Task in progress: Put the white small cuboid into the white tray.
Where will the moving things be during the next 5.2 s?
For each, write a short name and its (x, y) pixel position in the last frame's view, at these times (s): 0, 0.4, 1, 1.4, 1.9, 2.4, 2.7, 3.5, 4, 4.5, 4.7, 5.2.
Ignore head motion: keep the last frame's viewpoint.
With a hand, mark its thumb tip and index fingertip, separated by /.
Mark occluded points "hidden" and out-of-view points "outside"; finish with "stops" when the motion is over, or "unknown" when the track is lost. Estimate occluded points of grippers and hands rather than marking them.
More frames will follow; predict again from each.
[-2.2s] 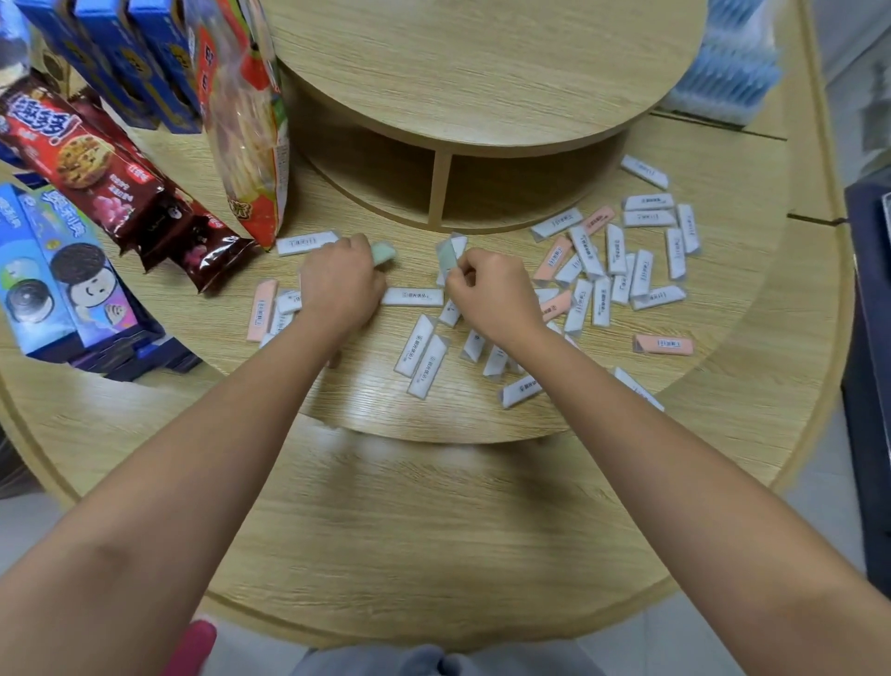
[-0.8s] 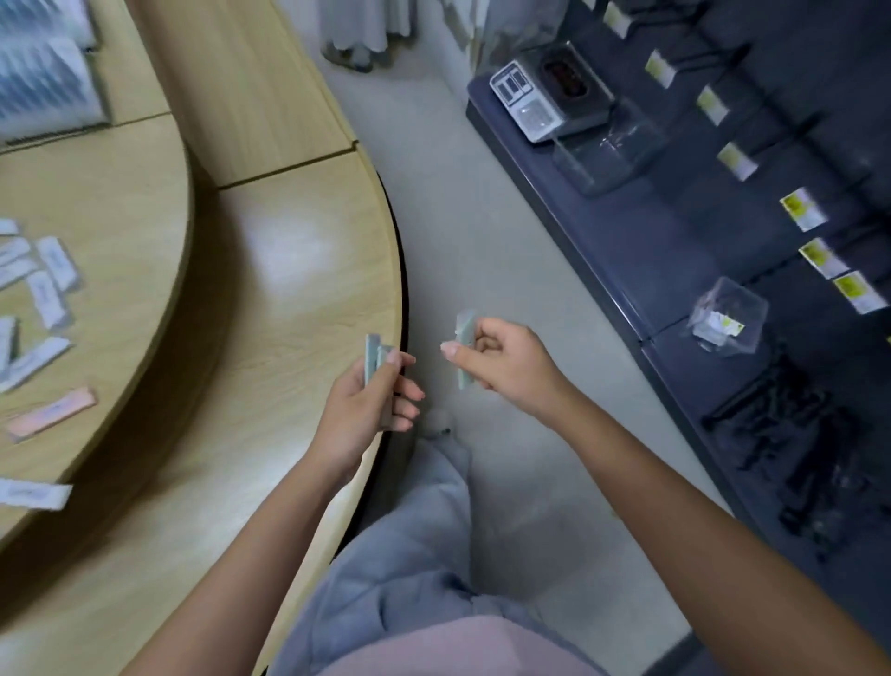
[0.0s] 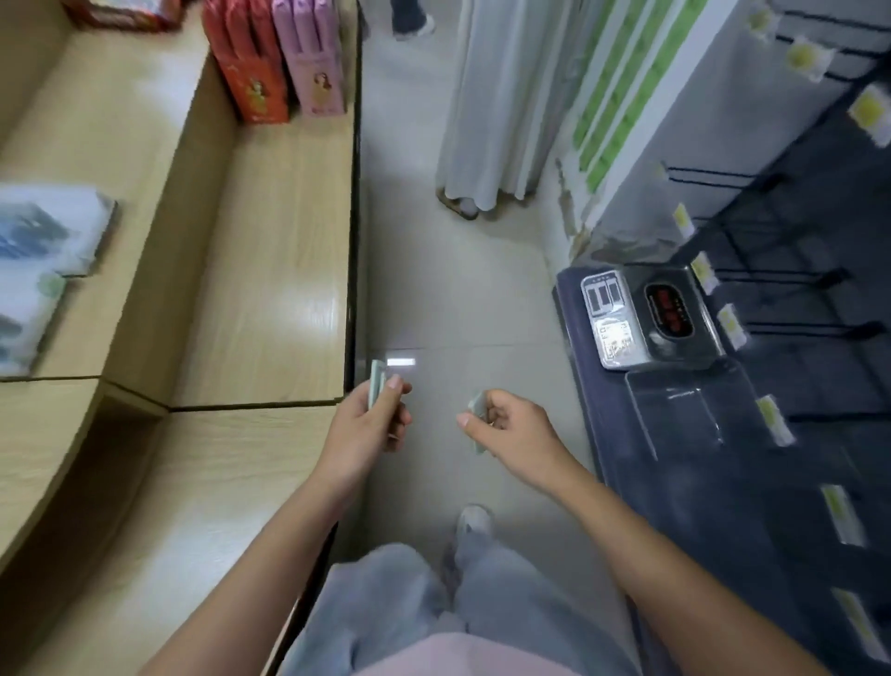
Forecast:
green small cuboid eraser: (479, 415) (359, 237) (111, 157) (24, 198) (28, 209) outside stops
green small cuboid eraser: (381, 386) (303, 300) (152, 238) (123, 239) (124, 237) (84, 221) (65, 213) (5, 228) (14, 233) (11, 224) (30, 211) (30, 211)
green small cuboid eraser: (374, 383) (295, 300) (132, 237) (100, 245) (103, 244) (68, 231) (49, 226) (8, 248) (39, 256) (15, 232) (7, 228) (32, 239)
left hand: (398, 376)/(413, 391) (310, 287)/(329, 295) (162, 235)/(152, 225) (114, 227)/(116, 241) (115, 233)/(120, 238) (81, 220)/(80, 218) (57, 213)/(63, 215) (12, 253)/(19, 237) (29, 261)/(29, 250) (17, 234)/(6, 226) (20, 230)/(1, 233) (47, 253)/(32, 251)
right hand: (460, 418)/(479, 429) (351, 255)/(367, 258) (116, 169)/(103, 165) (39, 199)/(24, 201) (46, 216)/(34, 224) (35, 204)/(10, 200) (38, 207)/(18, 215) (7, 212)/outside (27, 217)/outside (10, 221)/(11, 228) (4, 188)/outside (60, 190)/(53, 201)

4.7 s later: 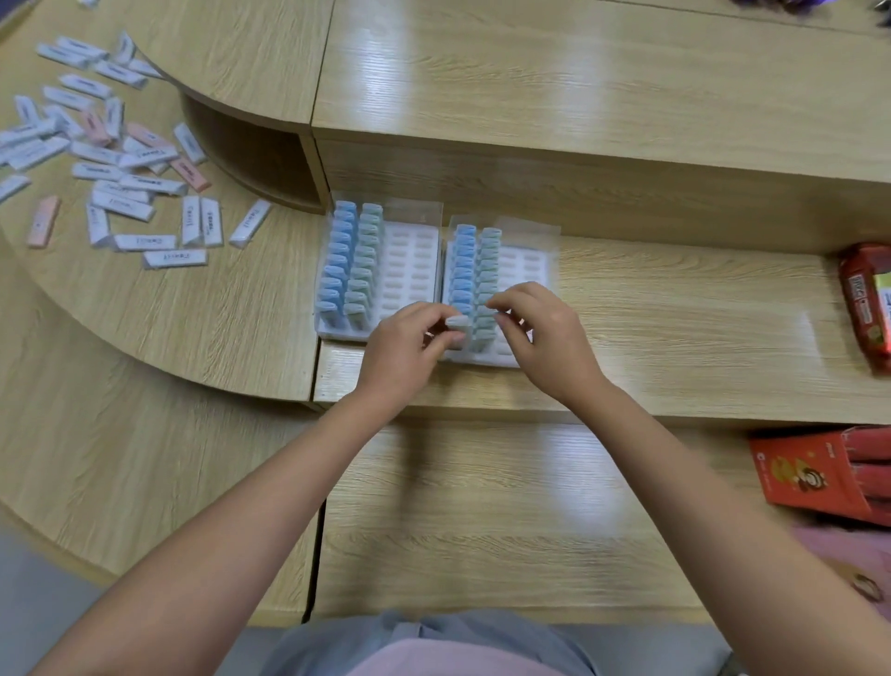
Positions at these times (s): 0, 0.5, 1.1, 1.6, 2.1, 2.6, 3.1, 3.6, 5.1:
white small cuboid eraser: (175, 258) (175, 258) (175, 258) (175, 258) (175, 258) (164, 256) (183, 286) (238, 244) (409, 234)
white small cuboid eraser: (145, 243) (145, 243) (145, 243) (145, 243) (145, 243) (145, 243) (145, 244) (209, 191) (400, 219)
left hand: (460, 333)/(458, 316) (451, 346)/(449, 335) (422, 372)/(426, 349) (117, 670)/(138, 646) outside (102, 229)/(115, 217) (110, 232)/(124, 230) (189, 175)/(206, 169) (403, 205)/(409, 205)
right hand: (507, 315)/(495, 307) (529, 349)/(515, 344) (477, 425)/(466, 419) (181, 524)/(186, 520) (89, 361)/(99, 356) (174, 264)/(186, 254) (184, 291)/(192, 281) (250, 255)/(254, 248) (409, 231)/(413, 231)

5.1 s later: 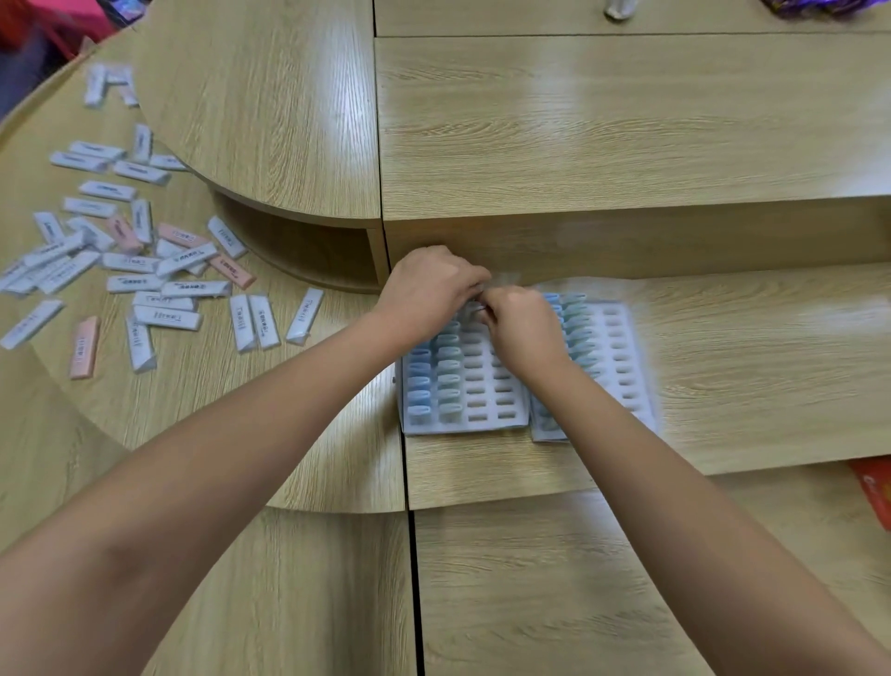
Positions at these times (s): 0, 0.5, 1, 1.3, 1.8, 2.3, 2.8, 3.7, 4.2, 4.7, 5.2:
white small cuboid eraser: (303, 315) (303, 315) (303, 315) (306, 321) (324, 349) (367, 312) (491, 320) (487, 336) (480, 325) stops
white small cuboid eraser: (263, 321) (263, 321) (263, 321) (266, 314) (281, 391) (287, 370) (477, 300) (473, 317) (471, 312) hidden hidden
left hand: (478, 282)/(480, 278) (471, 285)/(475, 281) (269, 330)/(279, 310) (269, 338)/(267, 318) (284, 408)/(260, 404) (288, 363)/(286, 356) (476, 288)/(479, 274) (480, 315)/(477, 302) (467, 305)/(472, 306) (324, 349)/(343, 335) (279, 440)/(293, 425)
right hand: (481, 304)/(482, 302) (479, 303)/(486, 309) (377, 294)/(370, 285) (320, 322)/(294, 298) (322, 356)/(325, 338) (370, 318)/(371, 305) (503, 320)/(503, 319) (492, 342)/(491, 334) (482, 317)/(472, 311) (492, 315)/(488, 329) (480, 329)/(482, 316)

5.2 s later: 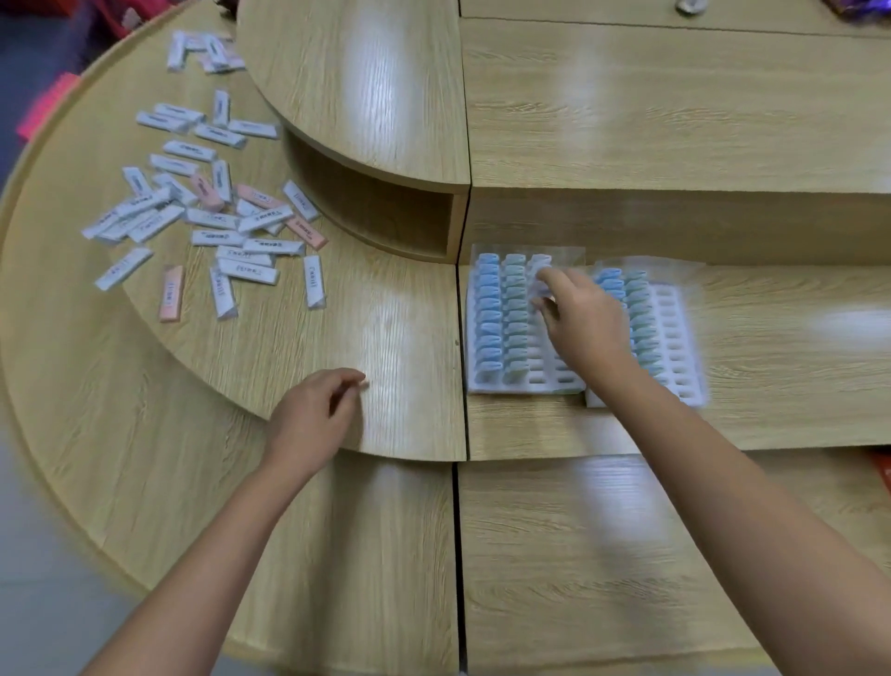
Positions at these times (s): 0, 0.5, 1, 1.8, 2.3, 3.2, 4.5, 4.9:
white small cuboid eraser: (313, 280) (313, 280) (310, 307) (381, 350) (389, 333) (550, 290) (543, 317) (540, 320)
white small cuboid eraser: (223, 291) (223, 291) (238, 302) (396, 570) stops
white small cuboid eraser: (248, 270) (248, 270) (248, 270) (248, 270) (275, 281) (440, 261) (537, 296) (540, 302)
left hand: (351, 387)/(362, 375) (219, 296)/(218, 283) (240, 328)/(235, 315) (326, 399)/(323, 384) (273, 304)/(268, 289) (406, 248)/(423, 231) (545, 294)/(538, 288) (537, 308)/(533, 310)
right hand: (542, 296)/(545, 283) (346, 274)/(325, 260) (306, 301)/(314, 294) (374, 355)/(383, 346) (379, 337)/(391, 333) (558, 283)/(567, 278) (550, 319)/(545, 318) (548, 318)/(546, 317)

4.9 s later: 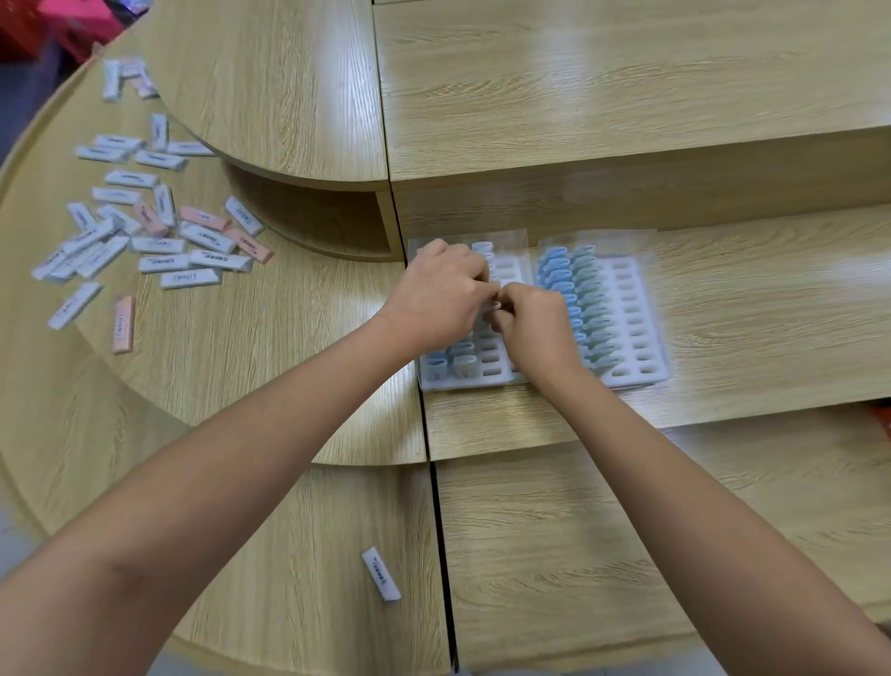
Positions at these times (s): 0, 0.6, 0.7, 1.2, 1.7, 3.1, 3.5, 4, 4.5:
white small cuboid eraser: (189, 279) (189, 279) (192, 279) (201, 281) (219, 309) (488, 335) (492, 329) (497, 326) (484, 329)
white small cuboid eraser: (220, 261) (220, 261) (220, 261) (207, 259) (226, 264) (498, 309) stops
left hand: (480, 299)/(481, 301) (255, 287)/(266, 276) (200, 283)/(210, 271) (199, 286)/(191, 277) (214, 313)/(206, 304) (496, 342)/(489, 330) (494, 332)/(492, 318) (498, 327)/(490, 322) (484, 329)/(477, 327)
right hand: (498, 307)/(497, 307) (392, 255)/(391, 250) (323, 259)/(323, 252) (222, 265)/(226, 253) (246, 268)/(244, 257) (505, 311)/(508, 306) (506, 307)/(493, 306) (503, 309)/(495, 309) (503, 312)/(499, 314)

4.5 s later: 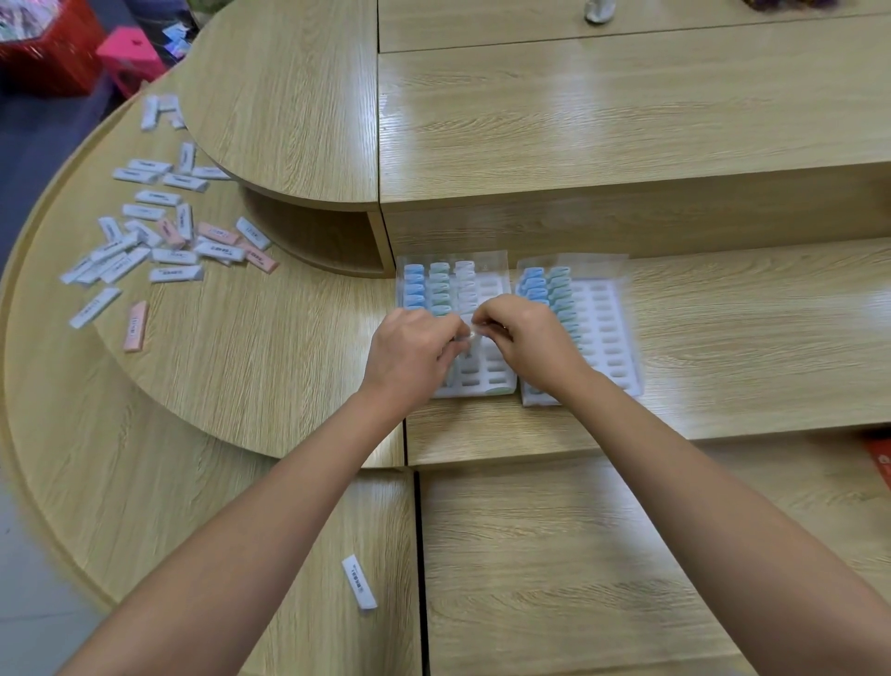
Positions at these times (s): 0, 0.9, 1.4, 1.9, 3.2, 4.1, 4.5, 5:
white small cuboid eraser: (359, 583) (359, 583) (364, 593) (343, 587) (197, 448) (452, 420) (464, 404) (474, 369)
white small cuboid eraser: (175, 273) (175, 273) (175, 273) (175, 273) (140, 262) (481, 359) (467, 356) (467, 347)
left hand: (462, 339)/(456, 337) (371, 465)/(381, 451) (347, 609)/(370, 578) (332, 571)/(343, 560) (206, 453)/(199, 435) (453, 429)/(467, 409) (465, 411)/(464, 391) (477, 366)/(471, 359)
right hand: (482, 326)/(478, 327) (473, 380)/(456, 360) (409, 416)/(395, 407) (300, 351)/(289, 347) (162, 263)/(170, 257) (482, 353)/(499, 345) (484, 358)/(474, 349) (501, 348)/(486, 340)

